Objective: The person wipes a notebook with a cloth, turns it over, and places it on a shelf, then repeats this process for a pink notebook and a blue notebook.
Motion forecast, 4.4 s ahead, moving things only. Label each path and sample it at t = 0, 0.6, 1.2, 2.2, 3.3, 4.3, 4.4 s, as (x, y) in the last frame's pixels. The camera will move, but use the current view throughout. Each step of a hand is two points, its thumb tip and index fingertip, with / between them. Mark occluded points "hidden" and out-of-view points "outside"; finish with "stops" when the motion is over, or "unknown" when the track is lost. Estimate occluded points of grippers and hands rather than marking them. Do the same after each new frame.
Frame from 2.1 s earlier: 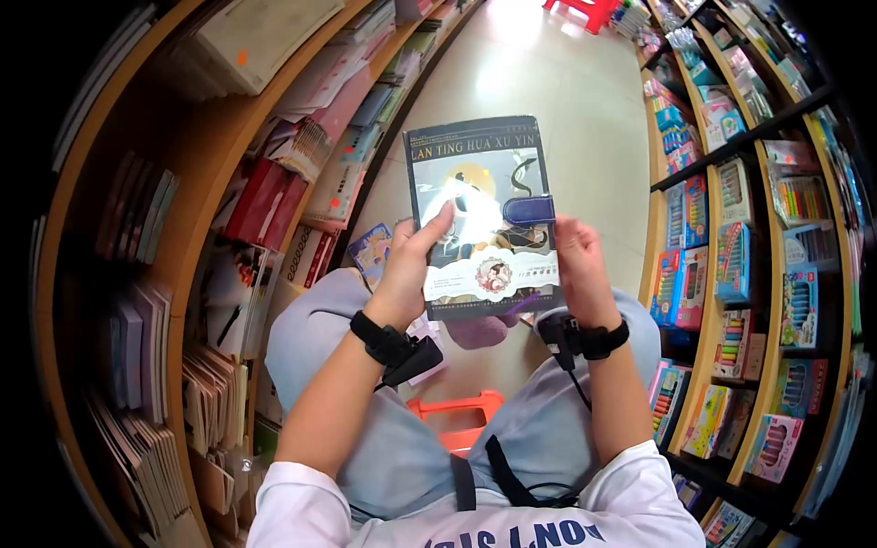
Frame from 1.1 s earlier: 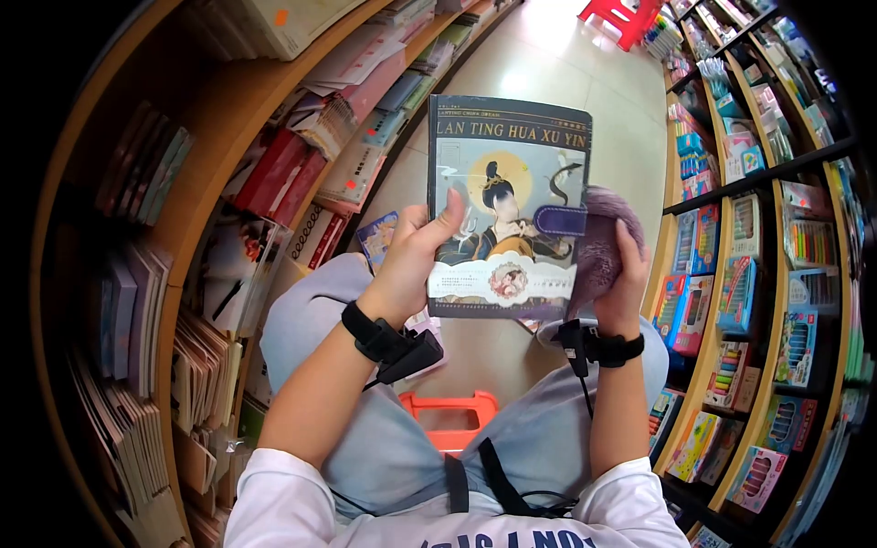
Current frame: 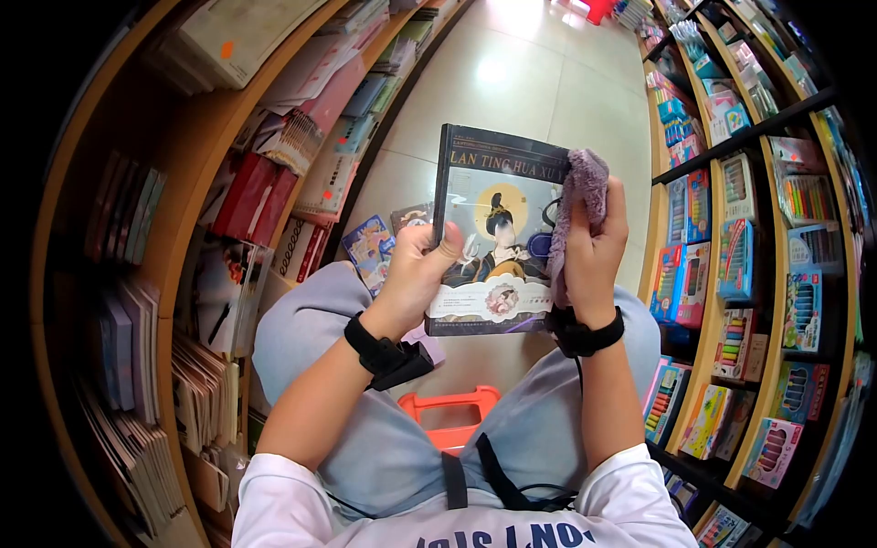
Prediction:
dark illustrated notebook with clasp: (499, 230) (503, 235) (497, 246) (454, 207) (430, 171) (424, 183) (424, 182)
purple fluffy cloth: (578, 212) (542, 235) (547, 239) (503, 231) (489, 249) (493, 287) (493, 289)
left hand: (454, 220)/(459, 264) (488, 252)/(482, 270) (499, 264)/(492, 257) (400, 192)/(439, 208) (364, 176)/(403, 169) (340, 176)/(387, 162) (345, 174)/(395, 162)
right hand: (575, 200)/(582, 172) (513, 238)/(494, 204) (508, 250)/(488, 225) (488, 279)/(452, 246) (523, 227)/(518, 203) (518, 216)/(499, 218) (523, 219)/(499, 216)

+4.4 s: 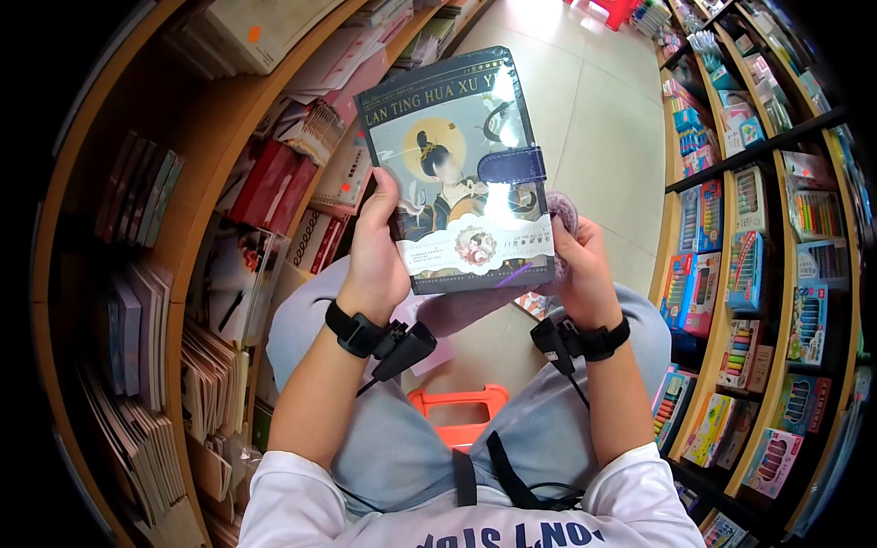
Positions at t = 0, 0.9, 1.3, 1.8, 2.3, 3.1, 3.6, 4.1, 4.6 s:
dark illustrated notebook with clasp: (459, 178) (478, 229) (494, 253) (504, 256) (505, 241) (505, 256) (516, 254) (502, 256) (479, 255)
purple fluffy cloth: (521, 288) (567, 216) (576, 229) (594, 210) (612, 219) (579, 219) (597, 205) (577, 212) (548, 218)
left hand: (380, 165)/(429, 156) (466, 234)/(519, 284) (502, 253)/(535, 289) (516, 269)/(549, 319) (513, 240)/(554, 288) (490, 231)/(507, 262) (508, 242)/(517, 254) (516, 272)/(522, 309) (511, 278)/(505, 317)
right hand: (553, 220)/(530, 216) (552, 222)/(560, 196) (532, 233)/(536, 209) (595, 187)/(580, 185) (636, 179)/(607, 185) (583, 203)/(571, 192) (604, 191)/(593, 177) (565, 224)/(569, 175) (534, 207)/(548, 180)

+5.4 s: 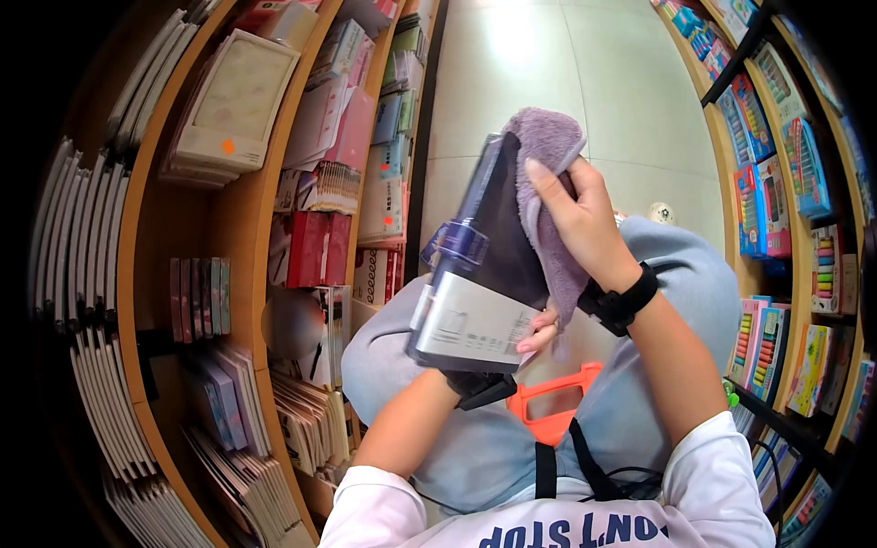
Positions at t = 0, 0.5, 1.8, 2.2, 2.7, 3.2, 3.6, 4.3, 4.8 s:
dark illustrated notebook with clasp: (486, 260) (550, 264) (431, 198) (429, 195) (440, 204) (482, 176) (452, 199) (497, 226) (517, 225)
purple fluffy cloth: (548, 199) (506, 162) (484, 286) (476, 289) (522, 206) (519, 197) (529, 227) (571, 182) (572, 214)
left hand: (515, 284)/(525, 323) (516, 241)/(502, 247) (377, 209)/(398, 199) (389, 205)/(395, 204) (406, 205)/(406, 203) (526, 296)/(466, 186) (424, 215)/(412, 200) (481, 271)/(459, 243) (483, 310)/(442, 271)
right hand: (538, 161)/(522, 160) (586, 160)/(534, 162) (497, 229)/(466, 226) (486, 246)/(474, 243) (508, 203)/(500, 189) (513, 193)/(497, 176) (543, 174)/(535, 170) (565, 162)/(558, 140) (583, 147)/(566, 133)

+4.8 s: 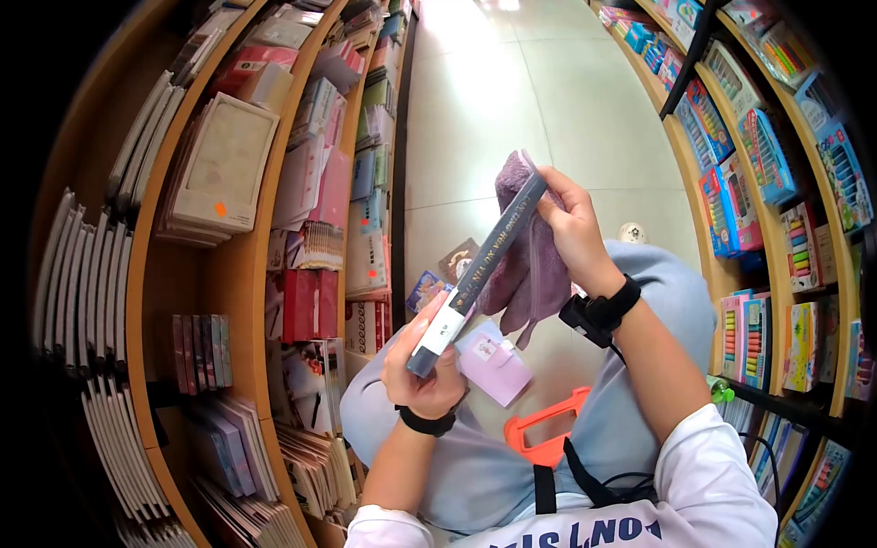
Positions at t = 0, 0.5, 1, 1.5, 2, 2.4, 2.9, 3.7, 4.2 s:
dark illustrated notebook with clasp: (480, 271) (493, 274) (445, 263) (410, 238) (411, 218) (342, 271) (192, 357) (168, 353) (165, 349)
purple fluffy cloth: (530, 253) (537, 249) (536, 244) (485, 330) (481, 333) (478, 321) (487, 341) (500, 327) (493, 325)
left hand: (457, 347)/(420, 317) (471, 354)/(434, 325) (382, 299)/(380, 288) (358, 282)/(372, 265) (382, 281)/(391, 263) (335, 326)/(348, 307) (180, 383)/(188, 380) (182, 353)/(162, 372) (177, 354)/(159, 365)
right hand: (534, 192)/(518, 183) (540, 192)/(525, 181) (539, 184)/(526, 176) (444, 299)/(442, 282) (470, 273)/(459, 237) (476, 260)/(465, 247) (452, 304)/(457, 298) (461, 303)/(474, 295) (454, 302)/(470, 295)

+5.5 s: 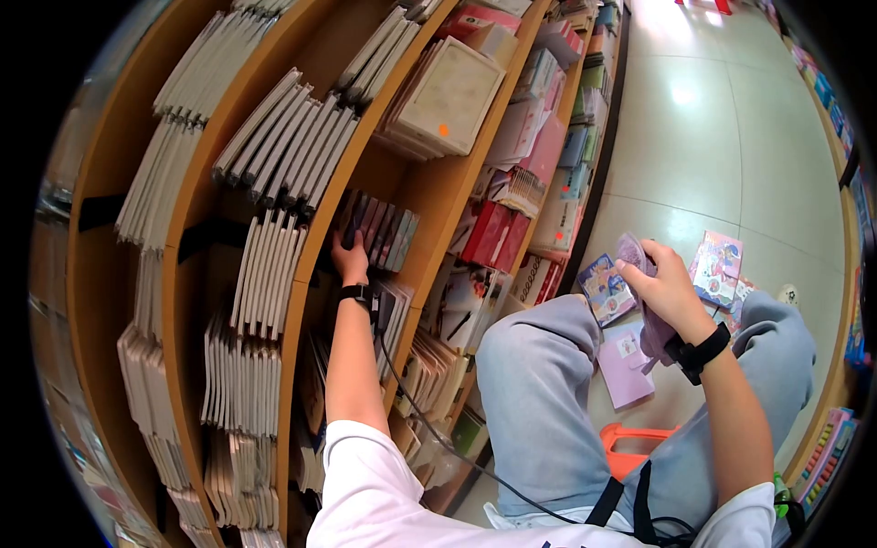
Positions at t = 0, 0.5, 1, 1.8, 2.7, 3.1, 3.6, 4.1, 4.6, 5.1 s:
dark illustrated notebook with clasp: (349, 219) (347, 219) (343, 229) (348, 251) (352, 255) (344, 251) (344, 251) (343, 246) (344, 245) (352, 222)
purple fluffy cloth: (644, 299) (647, 287) (648, 287) (641, 300) (635, 303) (643, 300) (636, 305) (634, 306) (627, 302) (646, 290)
left hand: (359, 230)/(338, 227) (355, 227)/(342, 217) (378, 251)/(359, 253) (377, 251)/(365, 254) (388, 261)/(365, 257) (362, 245)/(351, 249) (350, 249)/(343, 252) (336, 255)/(329, 258) (340, 251)/(345, 247) (372, 236)/(348, 230)

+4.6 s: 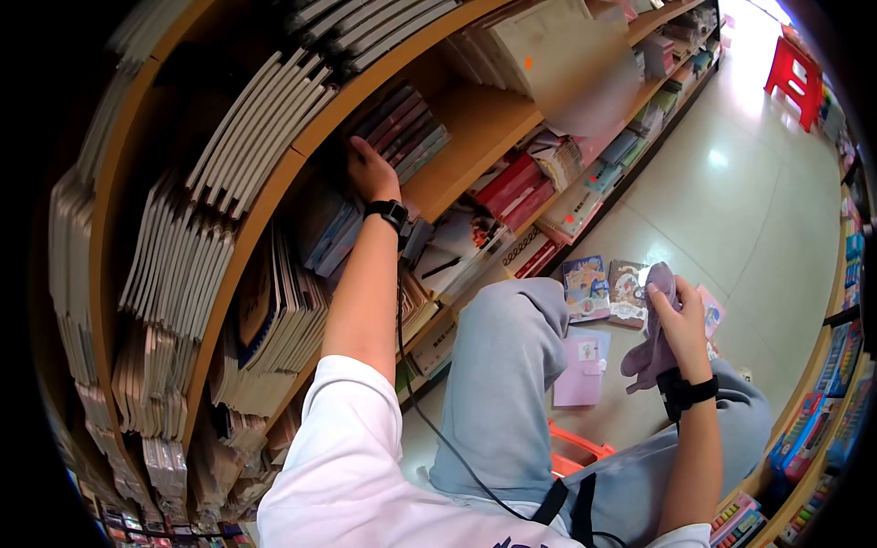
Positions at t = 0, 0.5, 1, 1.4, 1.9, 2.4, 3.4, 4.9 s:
dark illustrated notebook with clasp: (359, 132) (379, 110) stops
purple fluffy cloth: (655, 326) (679, 324) (689, 270) (643, 217) (620, 172) (615, 177) (591, 173) (616, 221)
pink notebook with clasp: (578, 371) (578, 371) (578, 371) (578, 371) (578, 371) (580, 367) (644, 321) (698, 218)
left hand: (355, 137)/(357, 135) (416, 131)/(385, 113) (678, 286)/(678, 268) (638, 209)/(630, 200) (605, 180)/(603, 171) (598, 184)/(598, 172) (568, 126)/(583, 135) (657, 245)/(660, 209)
right hand: (653, 286)/(658, 295) (680, 289)/(682, 294) (702, 277)/(703, 264) (655, 316)/(661, 311) (590, 394)/(600, 398) (589, 385)/(592, 394) (668, 341)/(666, 349) (751, 269)/(733, 271)

